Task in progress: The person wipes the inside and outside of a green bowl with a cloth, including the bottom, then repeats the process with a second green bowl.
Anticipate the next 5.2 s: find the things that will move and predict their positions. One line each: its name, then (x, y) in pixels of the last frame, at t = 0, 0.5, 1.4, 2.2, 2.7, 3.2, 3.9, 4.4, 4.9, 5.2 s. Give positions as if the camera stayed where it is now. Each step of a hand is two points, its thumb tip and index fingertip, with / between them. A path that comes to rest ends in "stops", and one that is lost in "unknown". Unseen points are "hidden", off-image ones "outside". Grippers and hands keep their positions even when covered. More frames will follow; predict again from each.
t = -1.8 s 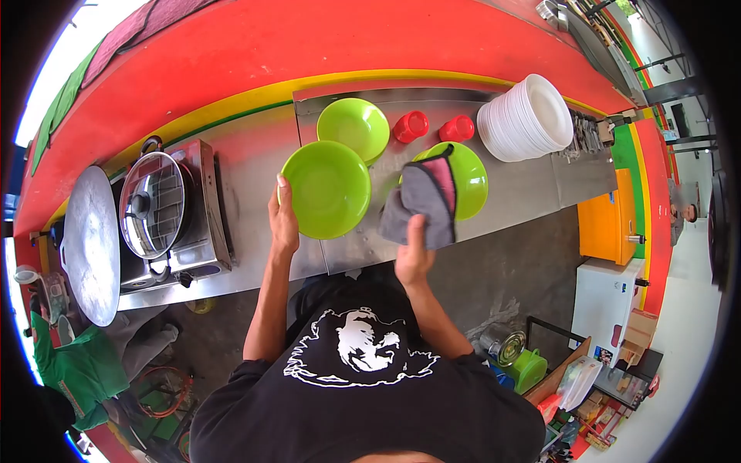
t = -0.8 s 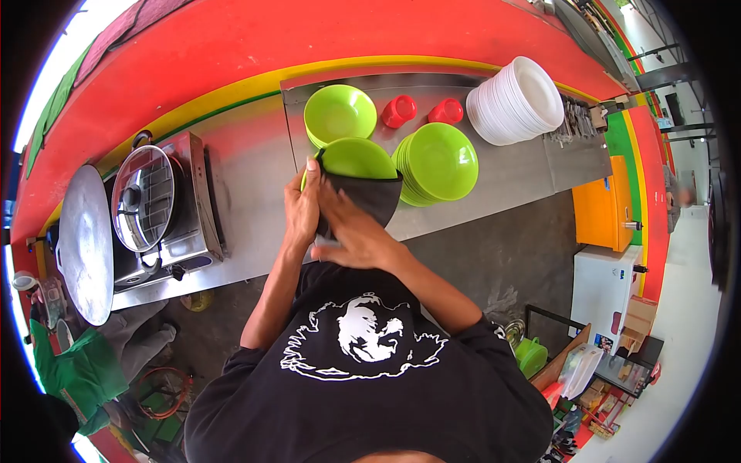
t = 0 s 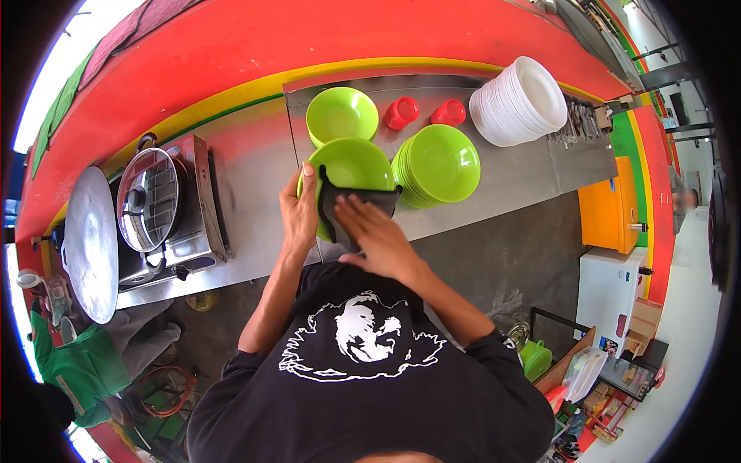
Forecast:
green bowl: (348, 177) (365, 187) (341, 184) (351, 206) (364, 199) (347, 191) (341, 192) (348, 192) (334, 193) (353, 205)
gray and pink cloth: (353, 208) (354, 217) (347, 217) (360, 206) (350, 227) (360, 196) (348, 204) (354, 207) (353, 205) (371, 241)
left hand: (307, 165)/(320, 165) (323, 172)/(335, 176) (314, 195)/(317, 169) (327, 203)/(338, 175) (336, 195)/(345, 173) (329, 196)/(330, 163) (317, 183)/(326, 168) (329, 182)/(336, 171) (298, 169)/(326, 175) (316, 167)/(333, 173)
right hand: (345, 256)/(342, 204) (316, 272)/(319, 205) (342, 246)/(324, 212) (366, 245)/(348, 200) (315, 275)/(323, 217) (365, 234)/(351, 202) (350, 246)/(333, 216) (349, 262)/(342, 215) (364, 235)/(346, 216) (375, 224)/(371, 209)

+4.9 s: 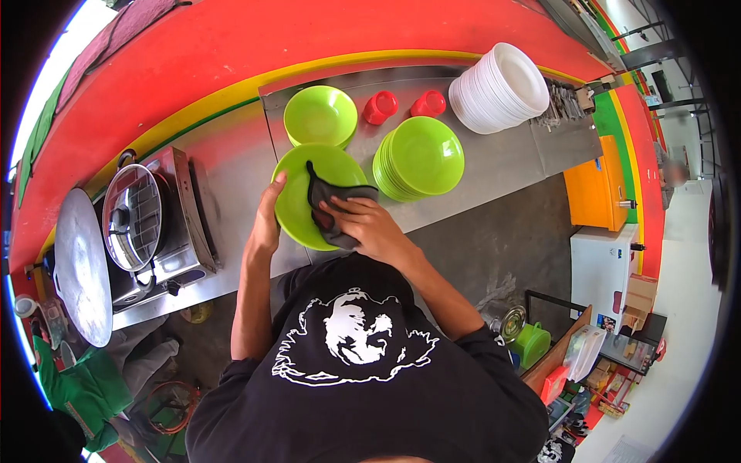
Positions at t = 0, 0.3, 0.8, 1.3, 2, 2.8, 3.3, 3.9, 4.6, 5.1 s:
green bowl: (316, 196) (337, 207) (326, 224) (329, 226) (356, 202) (333, 200) (332, 214) (329, 217) (335, 223) (331, 180)
gray and pink cloth: (337, 206) (357, 242) (340, 202) (355, 203) (398, 206) (363, 205) (360, 213) (346, 187) (346, 187) (358, 201)
left hand: (278, 174)/(307, 178) (296, 171)/(314, 176) (298, 169)/(315, 177) (303, 172)/(320, 184) (305, 165)/(334, 180) (288, 175)/(309, 181) (288, 186)/(313, 199) (302, 172)/(319, 191) (309, 172)/(326, 198) (281, 168)/(305, 168)
right hand: (350, 236)/(331, 218) (360, 225)/(355, 209) (326, 228)/(313, 197) (332, 245)/(329, 203) (395, 206)/(398, 171) (344, 234)/(365, 189) (355, 226)/(365, 193) (349, 199)/(340, 178) (346, 200)/(335, 179) (327, 239)/(351, 196)

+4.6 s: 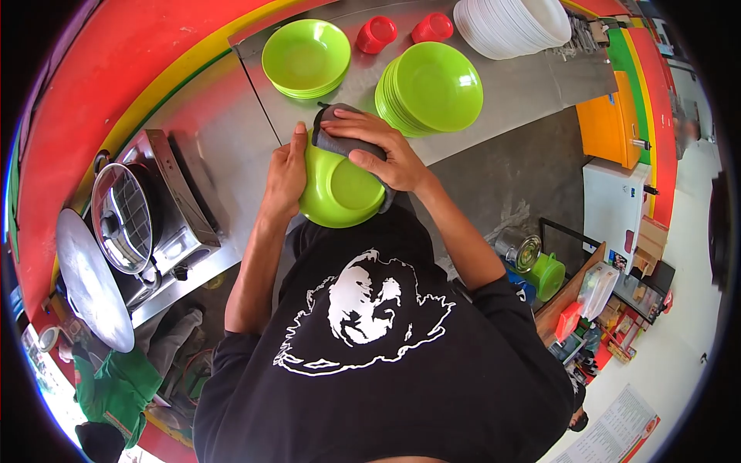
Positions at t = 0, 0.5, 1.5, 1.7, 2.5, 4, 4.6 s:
green bowl: (340, 179) (327, 128) (349, 147) (362, 162) (431, 103) (442, 83) (442, 83)
gray and pink cloth: (347, 139) (365, 150) (377, 169) (398, 169) (458, 168) (447, 154) (344, 123)
left hand: (299, 125)/(325, 151) (265, 126)/(295, 118) (301, 142)/(305, 176) (314, 165)/(309, 186) (405, 88)/(404, 50) (291, 70)/(256, 64) (287, 75)/(261, 53)
right hand: (350, 156)/(333, 130) (333, 200)/(355, 145) (405, 102)/(370, 105) (413, 113)/(377, 120) (474, 128)/(462, 149) (476, 138)/(465, 144) (355, 78)/(349, 80)

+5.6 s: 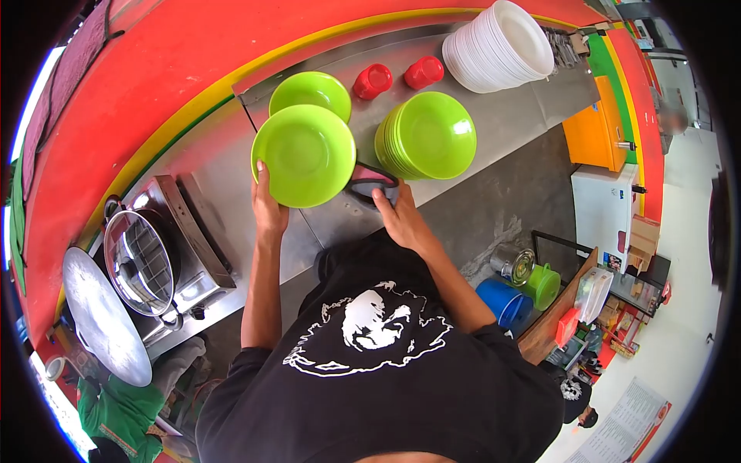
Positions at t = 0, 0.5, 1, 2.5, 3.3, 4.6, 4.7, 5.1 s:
green bowl: (303, 155) (342, 171) (397, 200) (355, 253) (352, 278) (401, 247) (403, 240) (419, 239)
gray and pink cloth: (370, 185) (432, 202) (416, 234) (369, 267) (363, 249) (410, 237) (408, 243) (429, 253)
left hand: (262, 163)/(274, 148) (303, 171)/(314, 154) (365, 221)/(371, 215) (315, 268)/(322, 238) (342, 303)/(332, 251) (389, 264)/(386, 236) (392, 262)/(384, 231) (398, 261)/(402, 233)
right hand: (376, 193)/(385, 176) (492, 193)/(456, 170) (388, 304)/(367, 248) (352, 306)/(342, 280) (359, 285)/(347, 261) (414, 266)/(402, 254) (412, 273)/(399, 261) (421, 279)/(410, 270)

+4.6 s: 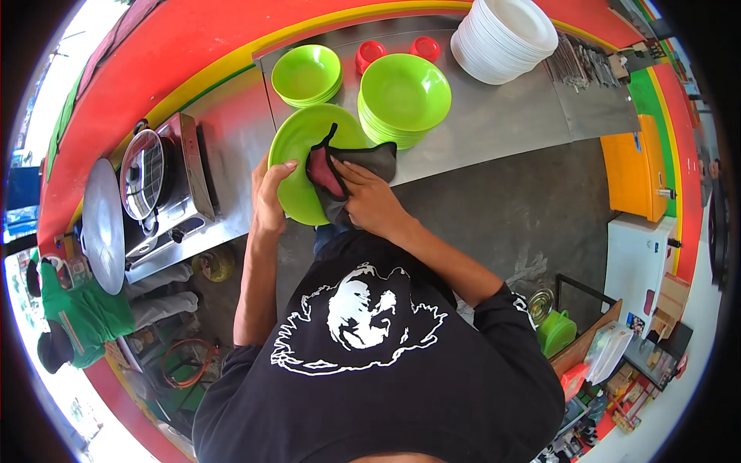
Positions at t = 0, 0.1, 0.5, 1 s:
green bowl: (315, 161) (320, 156) (329, 151) (343, 146)
gray and pink cloth: (347, 174) (340, 175) (358, 188) (351, 187)
left hand: (286, 162)/(302, 147) (290, 162)/(302, 144) (289, 154)/(312, 142) (303, 155)/(320, 139)

